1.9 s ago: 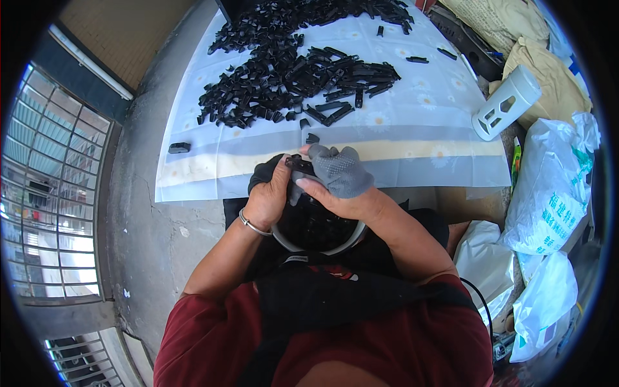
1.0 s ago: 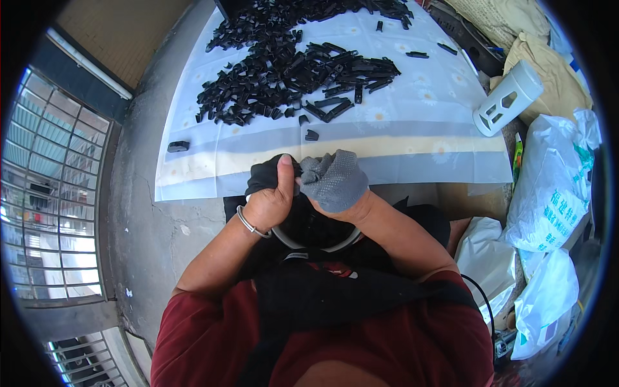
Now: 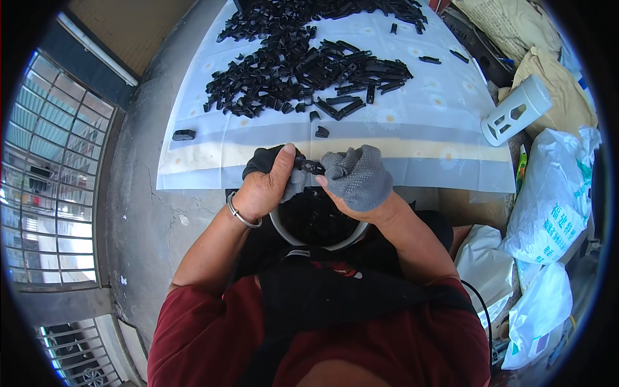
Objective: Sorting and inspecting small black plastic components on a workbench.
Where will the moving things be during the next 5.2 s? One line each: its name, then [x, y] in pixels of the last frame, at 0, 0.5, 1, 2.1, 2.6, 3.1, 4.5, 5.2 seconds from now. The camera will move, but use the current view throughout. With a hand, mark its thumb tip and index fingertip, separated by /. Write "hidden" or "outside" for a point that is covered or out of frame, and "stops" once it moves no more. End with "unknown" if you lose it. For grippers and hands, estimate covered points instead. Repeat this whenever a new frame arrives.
long black plastic clip: [312, 167] [307, 168] [300, 167] hidden hidden hidden hidden hidden
long black plastic clip: [351, 108] [351, 108] [351, 108] hidden [351, 130] [320, 161] hidden hidden
long black plastic clip: [328, 109] [328, 109] [328, 109] [328, 109] [328, 109] [328, 109] [340, 139] [310, 160]
small black plastic cap: [322, 133] [322, 133] [322, 133] hidden [301, 135] hidden hidden hidden
small black plastic cap: [314, 116] [314, 116] [314, 116] [314, 116] [314, 116] [314, 116] hidden [296, 147]
left hand: [290, 146]/[298, 172] [298, 153]/[298, 171] [290, 148]/[296, 178] [322, 144]/[322, 130] [304, 141]/[302, 131] [316, 150]/[317, 163] [304, 122]/[310, 110] [308, 157]/[307, 141]
right hand: [320, 179]/[326, 169] [309, 182]/[311, 179] [306, 179]/[313, 177] [355, 123]/[346, 111] [345, 135]/[350, 121] [318, 168]/[321, 156] [347, 136]/[338, 123] [313, 169]/[310, 155]

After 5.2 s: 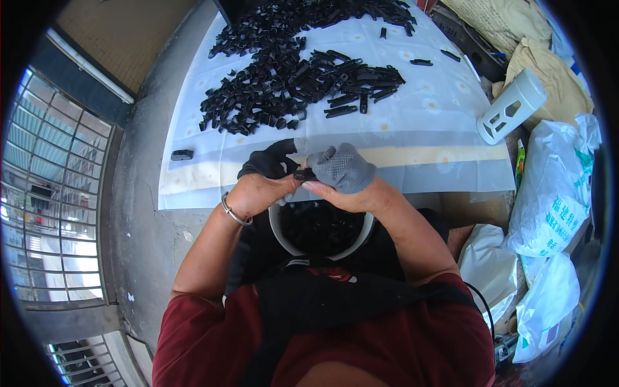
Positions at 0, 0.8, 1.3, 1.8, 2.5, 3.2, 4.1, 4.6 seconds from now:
long black plastic clip: hidden hidden hidden hidden [354, 117] [321, 163] [306, 190] hidden
left hand: [304, 172]/[302, 156] [295, 161]/[296, 178] [288, 138]/[281, 132] [292, 139]/[292, 131] [280, 151]/[281, 142] [298, 160]/[311, 172] [295, 165]/[287, 170] [284, 143]/[280, 131]
right hand: [309, 184]/[305, 170] [312, 187]/[310, 178] [327, 118]/[337, 114] [380, 102]/[382, 94] [353, 130]/[354, 113] [322, 184]/[325, 169] [320, 182]/[315, 171] [328, 157]/[319, 156]

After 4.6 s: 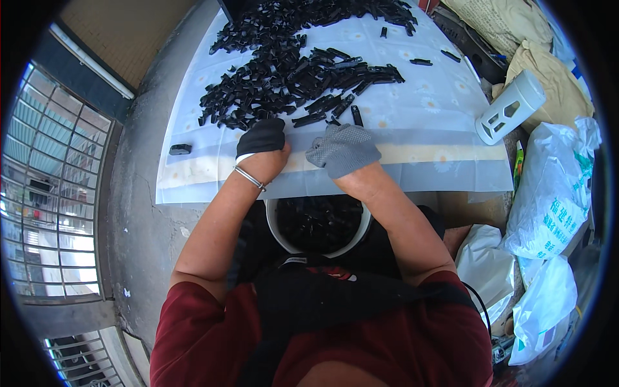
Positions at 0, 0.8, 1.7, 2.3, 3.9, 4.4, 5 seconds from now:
long black plastic clip: [329, 137] [346, 138] [318, 162] [316, 169] [305, 179] hidden hidden
long black plastic clip: [334, 123] [334, 123] [334, 123] [334, 123] [334, 123] [336, 125] [338, 173]
left hand: [284, 139]/[280, 127] [289, 177]/[290, 169] [288, 202]/[287, 191] [315, 220]/[314, 212] [292, 167]/[296, 182] [282, 128]/[277, 116] [288, 154]/[279, 147]
right hand: [327, 154]/[319, 152] [348, 152]/[344, 136] [322, 170]/[322, 156] [323, 178]/[326, 165] [320, 195]/[317, 187] [346, 145]/[336, 140] [343, 144]/[335, 141]

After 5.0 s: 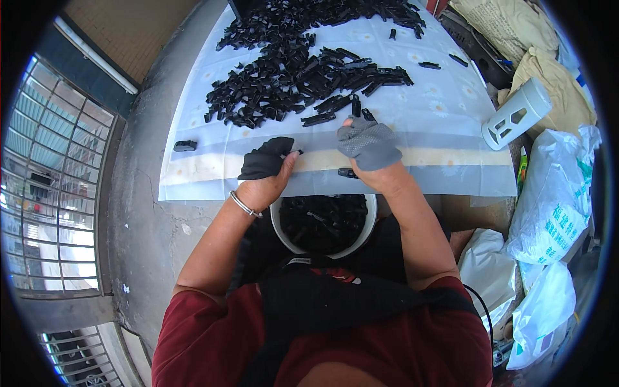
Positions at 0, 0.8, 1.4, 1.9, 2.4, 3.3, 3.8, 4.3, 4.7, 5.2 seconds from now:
long black plastic clip: [369, 116] [369, 116] [369, 116] [369, 116] [369, 116] [369, 116] [369, 116] [347, 136] [326, 154] [296, 180]
long black plastic clip: [318, 119] [318, 119] [318, 119] [318, 119] [318, 119] [318, 119] [310, 123] [343, 119] [343, 130] [343, 130]
left hand: [295, 153]/[286, 146] [279, 187]/[277, 181] [260, 202]/[261, 200] [268, 224]/[268, 213] [259, 191]/[271, 181] [288, 168]/[291, 183] [281, 116]/[279, 105] [292, 138]/[290, 125] [291, 136]/[287, 130] [294, 178]/[294, 170]
right hand: [350, 145]/[342, 141] [343, 214]/[338, 205] [309, 219]/[308, 205] [280, 236]/[285, 213] [267, 219]/[274, 203] [305, 195]/[307, 186] [314, 132]/[325, 128] [354, 135]/[353, 127] [350, 127]/[354, 119] [301, 196]/[301, 177]

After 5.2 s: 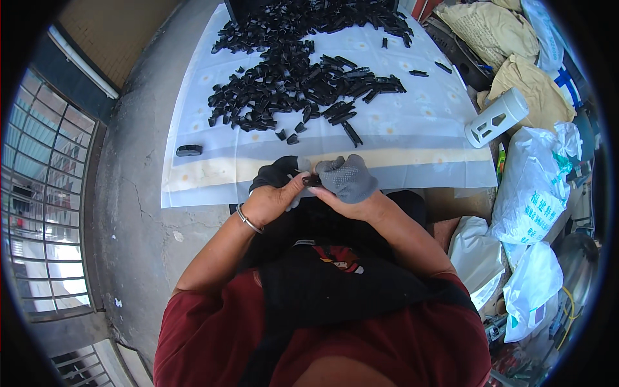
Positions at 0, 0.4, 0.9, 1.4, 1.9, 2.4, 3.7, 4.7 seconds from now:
long black plastic clip: [352, 134] [352, 134] [352, 134] [341, 134] [315, 184] [314, 174] hidden hidden
long black plastic clip: [342, 117] [342, 117] [342, 117] [342, 117] [342, 117] [342, 117] [343, 123] [313, 169]
left hand: [307, 179]/[303, 171] [290, 159]/[298, 181] [308, 173]/[302, 179] [294, 146]/[287, 141] [302, 181]/[294, 163] [293, 170]/[302, 182] [295, 139]/[299, 129] [293, 161]/[305, 177]
right hand: [314, 195]/[313, 177] [321, 184]/[323, 174] [320, 193]/[319, 184] [350, 143]/[349, 135] [320, 190]/[318, 174] [316, 190]/[320, 180] [341, 143]/[342, 130] [319, 179]/[322, 169]

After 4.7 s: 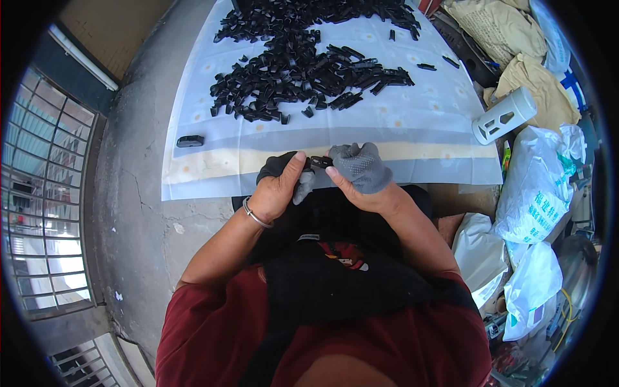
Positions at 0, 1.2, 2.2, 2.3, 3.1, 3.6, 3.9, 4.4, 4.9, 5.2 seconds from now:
long black plastic clip: [351, 101] [345, 111] [317, 167] [318, 166] [319, 171] hidden hidden hidden hidden hidden
long black plastic clip: [340, 100] [340, 100] [340, 100] [340, 100] [340, 100] [340, 100] [334, 105] [323, 156] [311, 161] [309, 165]
left hand: [298, 153]/[310, 170] [305, 125]/[312, 111] [301, 151]/[302, 169] [301, 150]/[302, 169] [315, 161]/[312, 175] [317, 162]/[309, 171] [284, 117]/[280, 112] [311, 159]/[301, 136] [290, 148]/[300, 163] [301, 151]/[302, 165]
right hand: [326, 172]/[329, 161] [352, 126]/[348, 116] [330, 178]/[334, 168] [330, 178]/[334, 169] [328, 185]/[321, 179] [322, 191]/[319, 182] [338, 108]/[347, 107] [323, 170]/[321, 157] [320, 174]/[322, 166] [323, 179]/[320, 170]

